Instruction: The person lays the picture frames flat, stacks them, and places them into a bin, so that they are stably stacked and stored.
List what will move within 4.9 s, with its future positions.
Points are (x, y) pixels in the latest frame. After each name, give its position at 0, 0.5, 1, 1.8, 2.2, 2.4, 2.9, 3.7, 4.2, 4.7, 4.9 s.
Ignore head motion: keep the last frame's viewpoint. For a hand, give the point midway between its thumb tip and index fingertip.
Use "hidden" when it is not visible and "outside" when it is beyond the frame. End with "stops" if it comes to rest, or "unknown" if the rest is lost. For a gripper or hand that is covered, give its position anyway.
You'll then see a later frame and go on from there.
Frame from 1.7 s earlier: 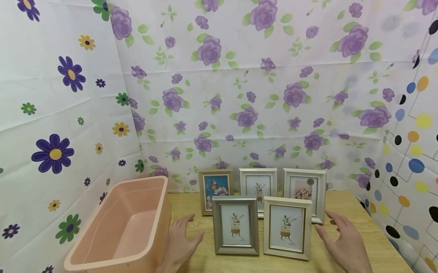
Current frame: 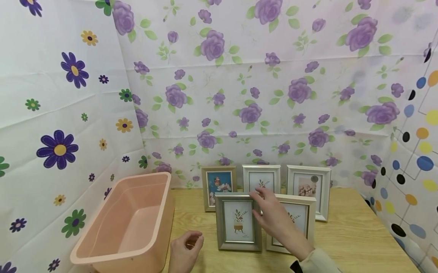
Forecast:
silver-grey picture frame with plant print: (238, 221) (238, 221) (236, 223) (230, 225) (230, 226) (229, 228) (227, 235) (230, 239) stops
left hand: (202, 232) (201, 233) (199, 234) (196, 233) (196, 225) (198, 225) (199, 224) (200, 230) (202, 241) stops
right hand: (248, 201) (243, 201) (242, 202) (245, 206) (253, 216) (256, 221) (256, 230) (255, 237) (254, 240) (250, 239) (249, 241)

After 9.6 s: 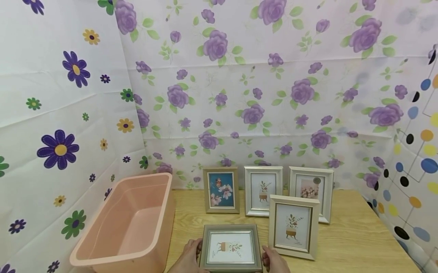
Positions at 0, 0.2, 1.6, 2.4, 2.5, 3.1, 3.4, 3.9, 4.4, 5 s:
cream picture frame with plant print: (293, 227) (293, 227) (292, 227) (292, 227) (292, 226) (293, 226) (290, 224) (284, 218) (266, 222) (260, 230)
left hand: (205, 250) (206, 250) (217, 242) (243, 246) (243, 247) (243, 248) (242, 248) (241, 246) (232, 229) (228, 229)

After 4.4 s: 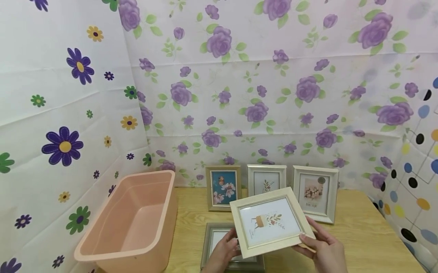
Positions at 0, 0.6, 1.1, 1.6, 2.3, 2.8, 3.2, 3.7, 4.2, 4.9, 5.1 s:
cream picture frame with plant print: (269, 221) (262, 230) (261, 231) (253, 233) (240, 236) (237, 239) (234, 241) stops
left hand: (234, 228) (231, 228) (228, 230) (226, 236) (214, 238) (212, 240) (210, 241) (210, 244) stops
right hand: (296, 221) (289, 230) (286, 233) (276, 234) (262, 245) (256, 249) (252, 250) (251, 252) unknown

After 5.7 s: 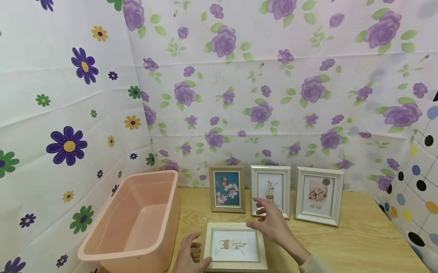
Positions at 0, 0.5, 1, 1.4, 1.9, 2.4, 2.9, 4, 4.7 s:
gold picture frame with blue floral print: (227, 189) (227, 189) (227, 189) (227, 189) (225, 194) (225, 187) (228, 182) (236, 207) (241, 218)
left hand: (205, 241) (204, 243) (206, 242) (205, 241) (206, 240) (203, 230) (200, 219) (205, 201) (209, 222)
right hand: (246, 209) (236, 182) (230, 174) (229, 176) (231, 177) (235, 175) (244, 175) (260, 207) (262, 219)

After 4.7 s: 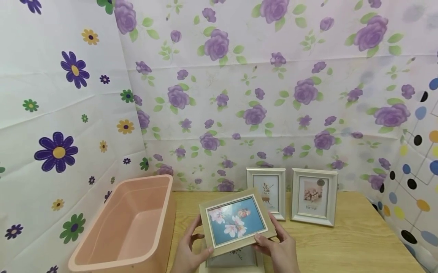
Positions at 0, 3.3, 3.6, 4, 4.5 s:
gold picture frame with blue floral print: (237, 221) (231, 248) stops
left hand: (205, 226) (204, 250) (203, 250) (203, 251) (207, 243)

